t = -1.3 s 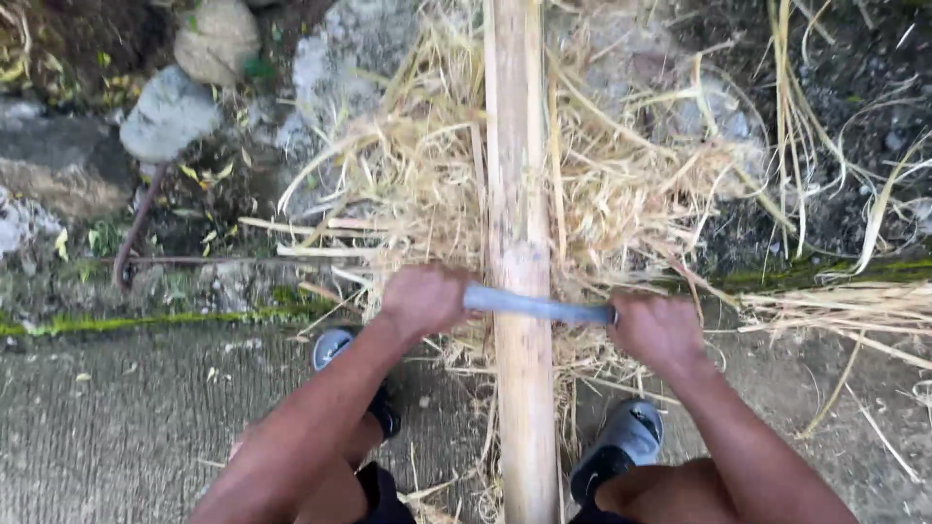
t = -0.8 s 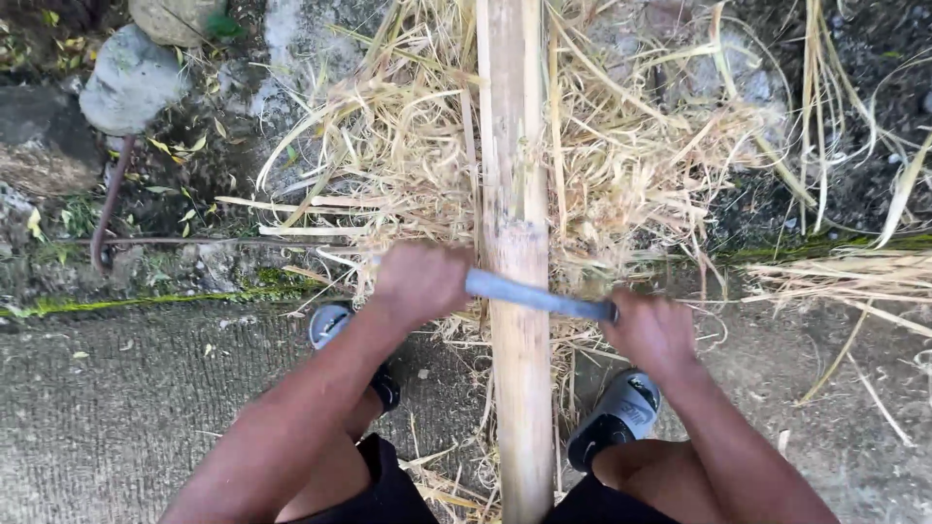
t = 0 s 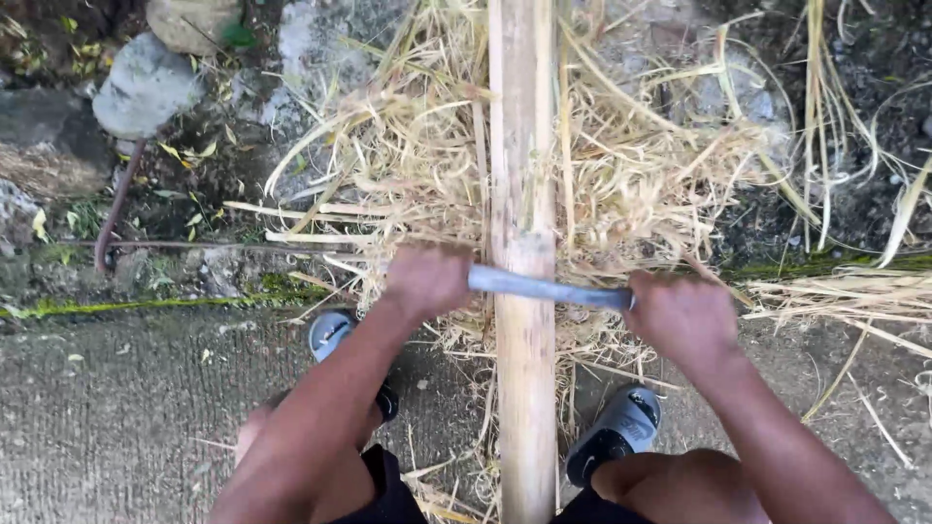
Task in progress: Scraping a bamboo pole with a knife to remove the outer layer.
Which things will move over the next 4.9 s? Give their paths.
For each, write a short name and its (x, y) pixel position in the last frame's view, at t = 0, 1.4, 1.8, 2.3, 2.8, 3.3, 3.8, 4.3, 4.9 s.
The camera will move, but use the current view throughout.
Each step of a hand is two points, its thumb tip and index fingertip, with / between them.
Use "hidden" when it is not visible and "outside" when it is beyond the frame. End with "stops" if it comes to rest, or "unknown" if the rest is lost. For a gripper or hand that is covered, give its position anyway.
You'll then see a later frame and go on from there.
metal scraping knife: (549, 290) (542, 306) (531, 294) (532, 295) (538, 255) (536, 218) (543, 294) (546, 292) (554, 105)
left hand: (468, 257)/(455, 249) (461, 295)/(455, 287) (467, 315)/(455, 284) (457, 296)/(439, 280) (470, 245)/(445, 240) (459, 209)/(438, 205) (474, 286)/(452, 278) (477, 291)/(456, 282) (474, 112)/(450, 109)
right hand: (624, 280)/(653, 284) (622, 299)/(637, 289) (607, 289)/(637, 303) (614, 290)/(629, 297) (610, 255)/(636, 266) (613, 239)/(626, 244) (619, 305)/(627, 300) (619, 298)/(633, 306) (635, 143)/(642, 136)

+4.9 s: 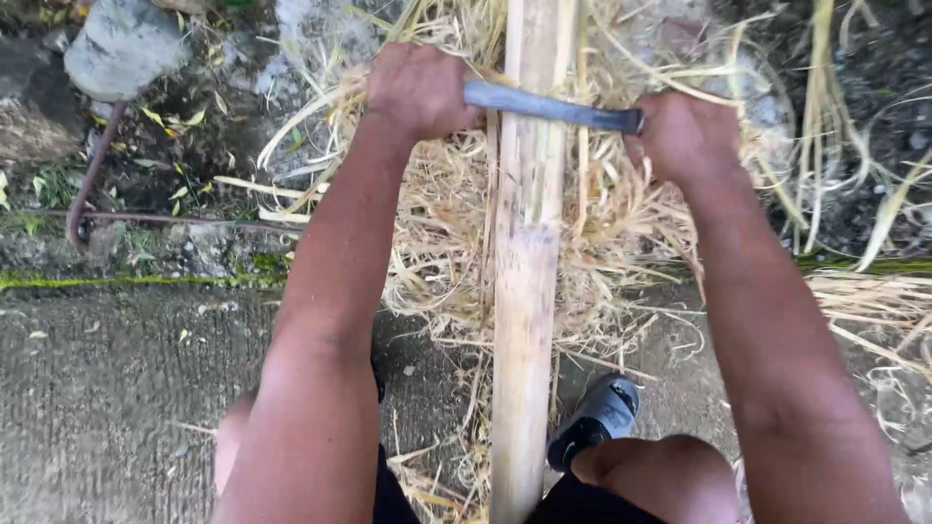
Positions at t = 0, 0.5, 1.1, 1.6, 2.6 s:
metal scraping knife: (550, 108) (543, 272) (540, 274) (558, 108) (544, 261)
left hand: (473, 111)/(450, 108) (471, 249)/(455, 239) (468, 264)/(449, 250) (474, 88)/(458, 92) (463, 249)/(455, 240)
right hand: (627, 146)/(633, 140) (616, 276)/(640, 293) (624, 277)/(648, 284) (629, 139)/(649, 135) (617, 264)/(642, 277)

